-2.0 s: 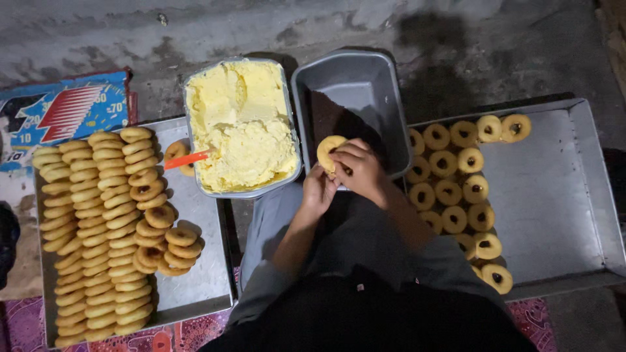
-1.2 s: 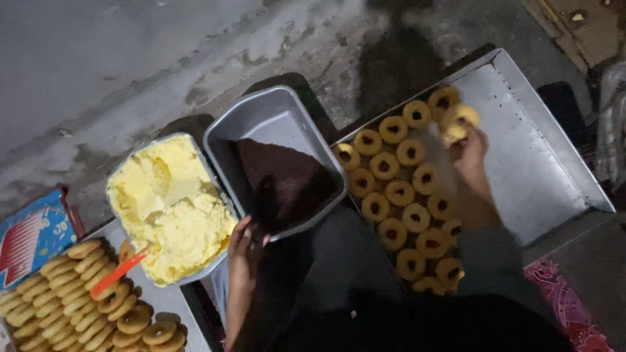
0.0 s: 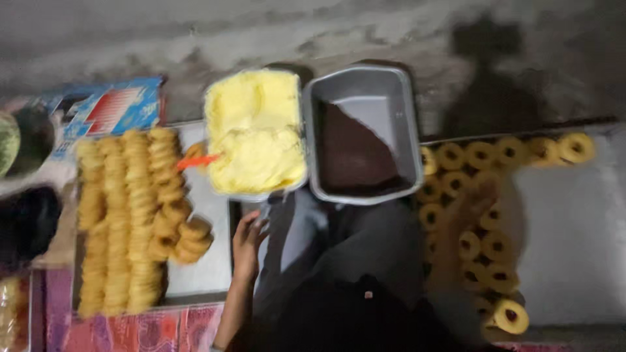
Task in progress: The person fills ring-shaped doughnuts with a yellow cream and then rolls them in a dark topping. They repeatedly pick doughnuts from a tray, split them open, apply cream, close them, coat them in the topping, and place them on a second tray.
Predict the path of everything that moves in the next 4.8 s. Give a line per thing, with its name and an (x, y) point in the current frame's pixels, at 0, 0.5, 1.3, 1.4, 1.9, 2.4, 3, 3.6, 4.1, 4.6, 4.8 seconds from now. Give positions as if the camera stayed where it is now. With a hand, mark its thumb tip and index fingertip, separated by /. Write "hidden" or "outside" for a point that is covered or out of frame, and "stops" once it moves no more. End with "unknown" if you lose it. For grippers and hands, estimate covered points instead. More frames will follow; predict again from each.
golden ring doughnut: (195, 230) (185, 214) (249, 235) (256, 235) (259, 229) (262, 164) (243, 168) (236, 167) (219, 193) (217, 202) (226, 196)
golden ring doughnut: (196, 243) (186, 227) (256, 256) (261, 258) (247, 232) (257, 199) (243, 209) (240, 204) (237, 203) (231, 209) (231, 209)
left hand: (257, 225)/(257, 214) (185, 224)/(173, 231) (252, 245)/(240, 235) (261, 248)/(248, 235) (236, 222)/(244, 220) (261, 204)/(254, 200) (225, 211)/(240, 198) (225, 209)/(237, 195) (230, 207)/(237, 195) (221, 213)/(230, 199) (222, 214)/(231, 200)
right hand: (477, 179)/(495, 179) (362, 194)/(378, 184) (260, 264)/(250, 252) (261, 258)/(256, 243) (270, 236)/(270, 223) (268, 172)/(268, 161) (247, 182)/(240, 173) (241, 181)/(234, 174) (230, 200)/(221, 193) (235, 210)/(225, 202) (240, 210)/(226, 203)

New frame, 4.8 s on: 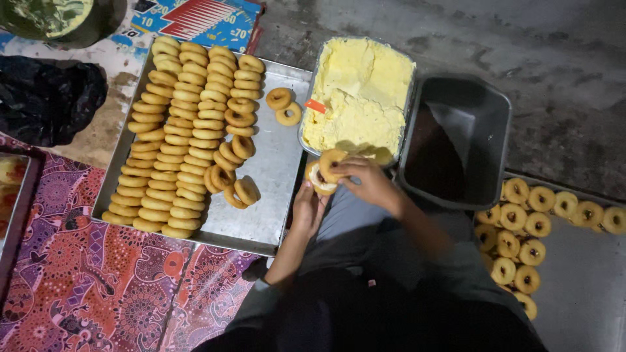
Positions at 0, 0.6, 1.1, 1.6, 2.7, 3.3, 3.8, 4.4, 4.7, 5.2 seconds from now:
golden ring doughnut: (335, 165) (336, 170) (352, 179) (441, 181) (421, 165) (560, 259) outside outside stops
golden ring doughnut: (321, 178) (319, 178) (343, 188) (394, 182) (419, 176) hidden hidden hidden hidden hidden
left hand: (309, 179)/(319, 169) (308, 182)/(317, 169) (333, 190)/(344, 180) (387, 184)/(391, 180) (411, 167)/(423, 164) (445, 243)/(447, 238) (467, 266)/(469, 262) (459, 269)/(465, 260) (460, 263)/(467, 256) (378, 227)/(382, 221)
right hand: (339, 183)/(330, 172) (341, 186)/(334, 174) (357, 195)/(355, 181) (442, 177)/(443, 173) (462, 176)/(482, 163) (577, 272)/(572, 261) outside outside (536, 238)/(538, 238) (444, 238)/(439, 231)

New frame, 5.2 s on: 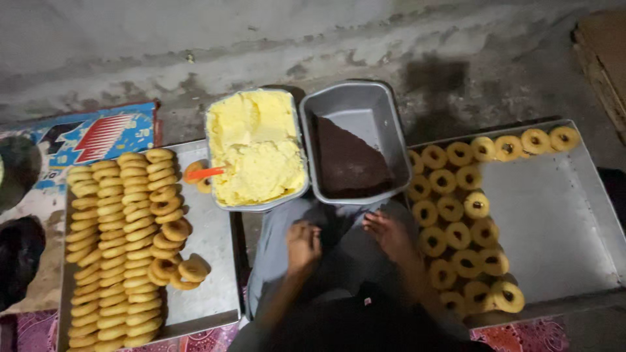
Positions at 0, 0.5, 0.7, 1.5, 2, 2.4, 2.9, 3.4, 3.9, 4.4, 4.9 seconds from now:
browned ring doughnut: (195, 172) (195, 172) (195, 172) (195, 172) (195, 172) (195, 172) (195, 172) (198, 180) (211, 242) (271, 213) (296, 183)
pale ring doughnut: (204, 185) (204, 185) (204, 185) (204, 185) (204, 185) (204, 185) (204, 185) (209, 191) (257, 204) (314, 221) (342, 231)
grey tub of chocolate sprinkles: (355, 142) (354, 127) (349, 113) (359, 117) (346, 121) (348, 133) (342, 132) stops
left hand: (318, 236)/(318, 229) (309, 233)/(301, 219) (309, 233)/(301, 217) (307, 230)/(299, 215) (305, 226)/(299, 215) (288, 225)/(289, 221) (206, 187)/(198, 172) (223, 195)/(215, 187) (219, 236)/(216, 237) (258, 208)/(274, 200) (300, 185)/(298, 182)
right hand: (384, 218)/(377, 214) (353, 166)/(349, 165) (347, 153)/(346, 153) (350, 172)/(350, 173) (341, 165)/(344, 171) (355, 170)/(353, 170) (359, 196)/(350, 197) (337, 212)/(331, 211) (317, 220)/(312, 217) (329, 214)/(323, 211) (360, 225)/(354, 225)

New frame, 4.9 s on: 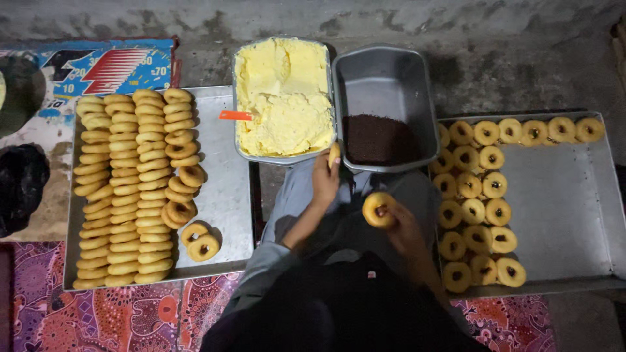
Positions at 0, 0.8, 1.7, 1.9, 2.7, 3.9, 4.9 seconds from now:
browned ring doughnut: (335, 155) (335, 192) (310, 202) (303, 204) (285, 204) (273, 180) (268, 185)
pale ring doughnut: (379, 209) (382, 207) (324, 196) (313, 197) (276, 187) (291, 124) (271, 171)
left hand: (336, 158)/(332, 155) (319, 185)/(336, 183) (304, 196)/(312, 187) (291, 196)/(310, 189) (272, 194)/(290, 187) (259, 184)/(270, 172) (259, 189)/(268, 176)
right hand: (392, 207)/(386, 206) (395, 203)/(386, 202) (344, 196)/(334, 189) (327, 209)/(322, 193) (296, 202)/(287, 191) (297, 140)/(289, 135) (285, 188)/(274, 177)

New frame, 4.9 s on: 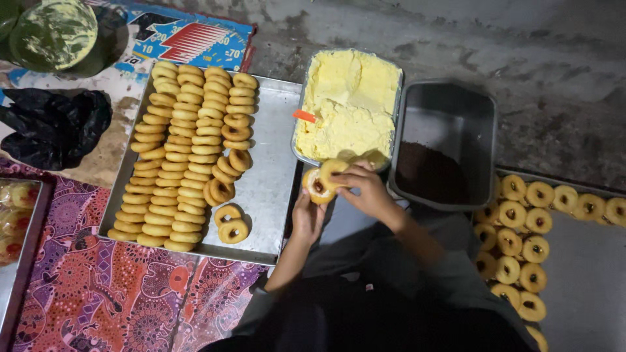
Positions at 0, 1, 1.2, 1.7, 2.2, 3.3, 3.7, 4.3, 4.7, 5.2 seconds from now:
browned ring doughnut: (318, 186) (311, 188) (308, 189) (320, 189) (323, 187) (416, 176) (405, 172) hidden hidden hidden
pale ring doughnut: (335, 175) (318, 177) (321, 187) (340, 177) (339, 185) (446, 185) (436, 164) (479, 202) (580, 253) (562, 238)
left hand: (306, 187)/(317, 176) (305, 190)/(313, 178) (305, 195)/(312, 180) (312, 196)/(319, 182) (320, 197)/(327, 183) (415, 178)/(417, 168) (399, 169)/(410, 169) (414, 174)/(414, 171) (357, 188)/(363, 188) (335, 197)/(341, 196)
right hand: (335, 193)/(329, 180) (330, 187)/(323, 175) (327, 202)/(318, 189) (339, 198)/(331, 184) (345, 200)/(340, 184) (459, 187)/(457, 184) (434, 180)/(437, 169) (496, 214)/(484, 203) (588, 258)/(580, 251) (572, 241)/(565, 239)

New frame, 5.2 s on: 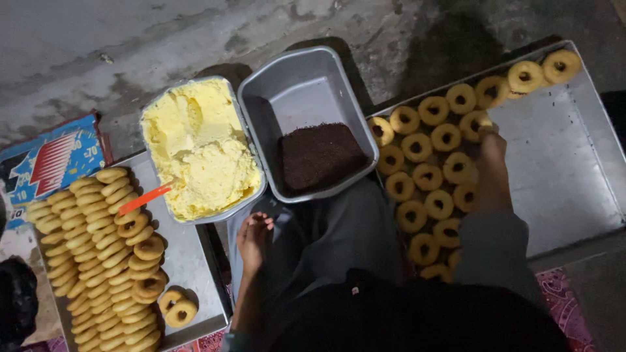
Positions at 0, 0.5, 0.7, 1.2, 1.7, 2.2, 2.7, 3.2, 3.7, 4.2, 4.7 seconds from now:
pale ring doughnut: (476, 125) (451, 124) stops
orange spatula: (145, 199) (145, 199) (145, 199) (206, 149) (203, 142) (237, 175) (245, 168) (239, 126) (249, 165) (270, 116) (282, 158)
left hand: (252, 221)/(259, 215) (249, 221)/(248, 217) (265, 223)/(248, 211) (279, 214)/(253, 200) (277, 211)/(251, 195) (275, 212)/(247, 197) (275, 212)/(249, 198) (276, 211)/(250, 197) stops
right hand: (486, 122)/(484, 122) (303, 154)/(302, 138) (198, 230)/(177, 222) (210, 163)/(203, 154) (214, 144)/(211, 142) (252, 179)/(244, 176) (249, 169)/(257, 163) (241, 131)/(234, 129) (261, 166)/(250, 164) (276, 117)/(268, 115) (286, 158)/(279, 153)

